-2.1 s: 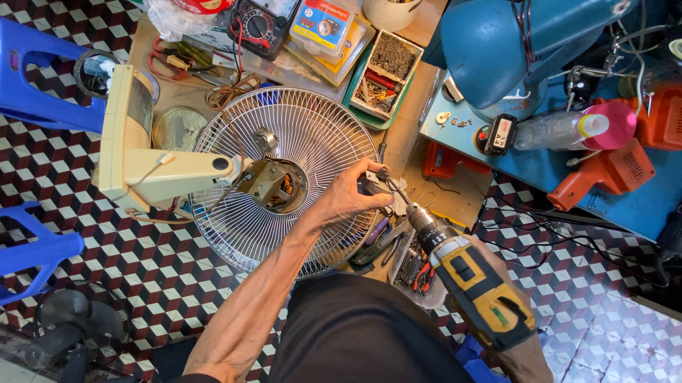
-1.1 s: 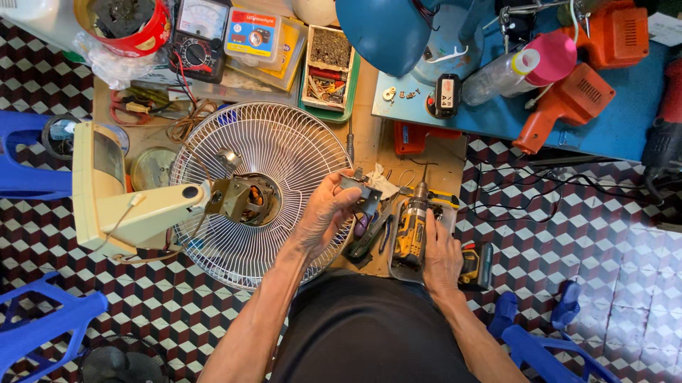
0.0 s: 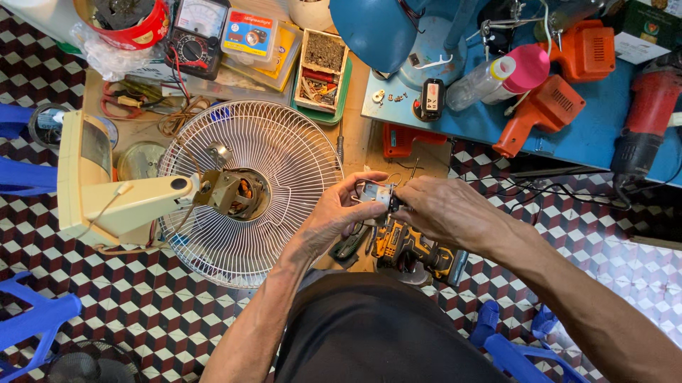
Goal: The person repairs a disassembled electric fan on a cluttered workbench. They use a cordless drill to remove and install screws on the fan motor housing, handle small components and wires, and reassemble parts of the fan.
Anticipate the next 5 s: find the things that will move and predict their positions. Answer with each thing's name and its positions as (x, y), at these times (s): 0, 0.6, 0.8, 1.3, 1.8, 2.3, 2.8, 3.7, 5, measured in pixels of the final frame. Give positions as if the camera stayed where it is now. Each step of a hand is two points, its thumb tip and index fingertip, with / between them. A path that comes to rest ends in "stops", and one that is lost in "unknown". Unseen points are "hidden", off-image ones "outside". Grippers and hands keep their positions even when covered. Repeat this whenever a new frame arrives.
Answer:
yellow and black cordless drill: (401, 243) (401, 243) (401, 243) (401, 243) (401, 243) (402, 234) (506, 269) (443, 232) (467, 224)
small round silver motor with wires: (376, 196) (381, 191) (378, 193) (379, 186) (367, 172) (357, 173) (356, 171) (358, 175) (360, 150)
grey metal mounting bracket: (388, 199) (393, 195) (390, 197) (391, 190) (362, 176) (357, 182) (355, 187) (361, 186) hidden
left hand: (381, 210)/(384, 177) (388, 203)/(386, 172) (387, 208)/(384, 176) (386, 200)/(384, 169) (379, 192)/(366, 152) (367, 166)/(363, 153) (342, 149)/(355, 151) (342, 153)/(358, 149) (359, 147)/(354, 134)
right hand: (398, 218)/(412, 206) (403, 212)/(410, 197) (404, 215)/(408, 199) (406, 208)/(404, 190) (414, 213)/(412, 184) (417, 260)/(425, 219) (462, 290)/(475, 264) (419, 251)/(409, 236) (426, 232)/(424, 230)

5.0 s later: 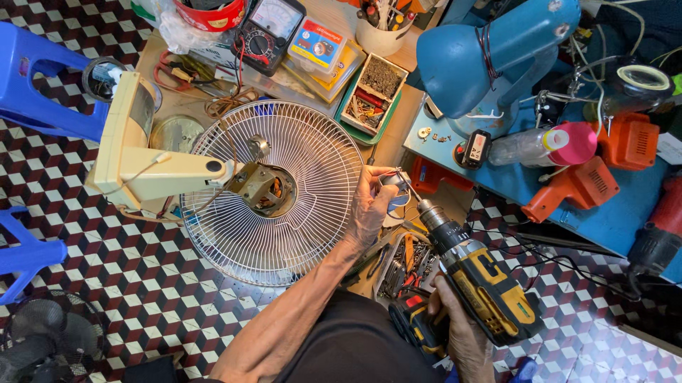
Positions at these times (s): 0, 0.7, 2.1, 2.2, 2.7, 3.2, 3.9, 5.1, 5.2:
yellow and black cordless drill: (482, 285) (476, 279) (475, 285) (469, 284) (456, 280) (446, 274) (428, 273) (412, 262) (408, 264)
small round silver motor with wires: (394, 190) (392, 189) (379, 181) (378, 181) (375, 180) (370, 184) (363, 180) (368, 170) (368, 170)
left hand: (395, 188)/(392, 174) (392, 182)/(394, 168) (362, 165)/(385, 172) (359, 165)/(383, 171) (360, 162)/(377, 170) (351, 161)/(370, 170) (340, 160)/(362, 163) (349, 151)/(374, 158) (349, 151)/(373, 158)
right hand: (441, 282)/(438, 279) (434, 283)/(432, 284) (438, 295)/(437, 282) (436, 296)/(434, 282) (434, 304)/(419, 284) (418, 293)/(432, 259) (403, 291)/(432, 243) (394, 278)/(421, 229) (394, 279)/(420, 231)

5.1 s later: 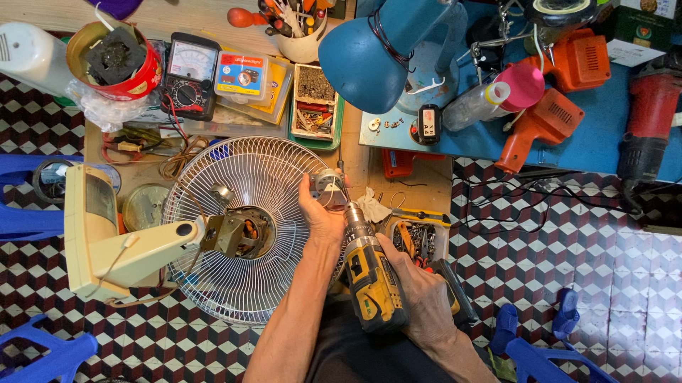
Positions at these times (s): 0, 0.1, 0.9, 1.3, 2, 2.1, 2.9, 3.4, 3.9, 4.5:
yellow and black cordless drill: (373, 277) (372, 279) (365, 286) (363, 286) (369, 289) (373, 292) (413, 282) (420, 287) (407, 255) (397, 271)
small round silver motor with wires: (328, 185) (328, 185) (324, 190) (322, 189) (320, 189) (321, 188) (359, 210) (360, 208) (357, 212) (374, 222)
left hand: (303, 174)/(330, 172) (303, 174)/(329, 172) (299, 179)/(325, 177) (298, 178)/(323, 176) (295, 178)/(319, 174) (296, 177)/(318, 174) (355, 179)/(369, 185) (357, 176)/(366, 185) (351, 180)/(360, 188) (360, 197)/(373, 200)
right hand: (376, 286)/(384, 235) (377, 286)/(384, 236) (369, 295)/(376, 243) (369, 294)/(374, 243) (369, 289)/(376, 246) (375, 292)/(382, 250) (404, 286)/(405, 264) (411, 287)/(417, 260) (426, 271)/(427, 234) (377, 220)/(382, 216)

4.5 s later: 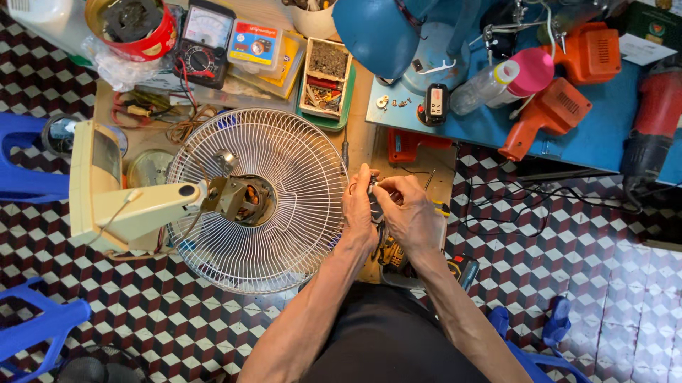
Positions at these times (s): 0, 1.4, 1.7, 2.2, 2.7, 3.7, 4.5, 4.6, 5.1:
small round silver motor with wires: (374, 194) hidden (371, 171) (375, 173) (378, 175) (376, 173) (377, 174) (377, 175) (375, 184)
left hand: (362, 170)/(375, 175) (362, 151)/(378, 156) (357, 148)/(374, 153) (352, 149)/(366, 153) (360, 152)/(373, 157) (368, 149)/(379, 156) (371, 152)/(380, 160) (372, 153)/(380, 161) (369, 160)/(378, 169)
right hand: (377, 188)/(383, 186) (376, 164)/(380, 164) (374, 164)/(378, 159) (363, 177)/(386, 155) (377, 174)/(388, 161) (381, 164)/(382, 160) (382, 168)/(386, 165) (381, 169)/(385, 166) (378, 175)/(382, 173)

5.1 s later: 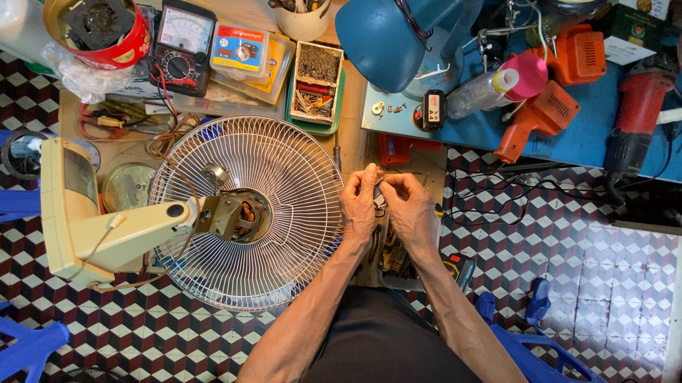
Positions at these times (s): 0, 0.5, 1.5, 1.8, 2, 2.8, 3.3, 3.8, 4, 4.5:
small round silver motor with wires: (379, 194) (375, 203) (370, 211) (356, 217) (360, 227) (383, 214) (356, 195) hidden hidden hidden
grey metal mounting bracket: hidden hidden (369, 219) (354, 226) (357, 237) (348, 234) (336, 213) (357, 210) (363, 219) (380, 235)
left hand: (372, 169)/(381, 177) (357, 177)/(371, 183) (367, 185)/(367, 197) (347, 193)/(348, 210) (347, 206)/(349, 221) (338, 206)/(353, 220) (318, 186)/(336, 195) (343, 188)/(365, 191) (350, 201)/(371, 200) (362, 212)/(375, 213)
right hand: (383, 185)/(386, 182) (389, 189)/(387, 188) (377, 184)/(375, 187) (364, 201)/(364, 205) (371, 210)/(370, 211) (388, 180)/(391, 181) (361, 172)/(366, 171) (407, 214)/(400, 209) (416, 224)/(408, 216) (409, 230)/(404, 225)

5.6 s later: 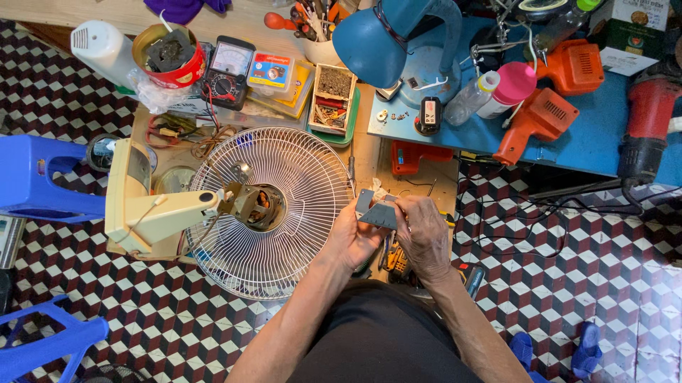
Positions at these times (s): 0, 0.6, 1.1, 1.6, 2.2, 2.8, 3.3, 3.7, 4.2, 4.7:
left hand: (366, 192)/(372, 196) (366, 193)/(376, 195) (365, 193)/(373, 197) (363, 191)/(378, 198) (365, 187)/(379, 197) (357, 189)/(376, 203) (367, 195)/(384, 205) (388, 233)/(391, 204) (395, 233)/(391, 199) (398, 231)/(390, 194)
right hand: (392, 210)/(398, 199) (395, 216)/(399, 203) (391, 217)/(396, 207) (394, 215)/(399, 209) (377, 195)/(373, 196) (382, 199)/(383, 199) (389, 208)/(390, 202) (399, 209)/(398, 203) (404, 203)/(401, 197) (403, 198)/(398, 195)

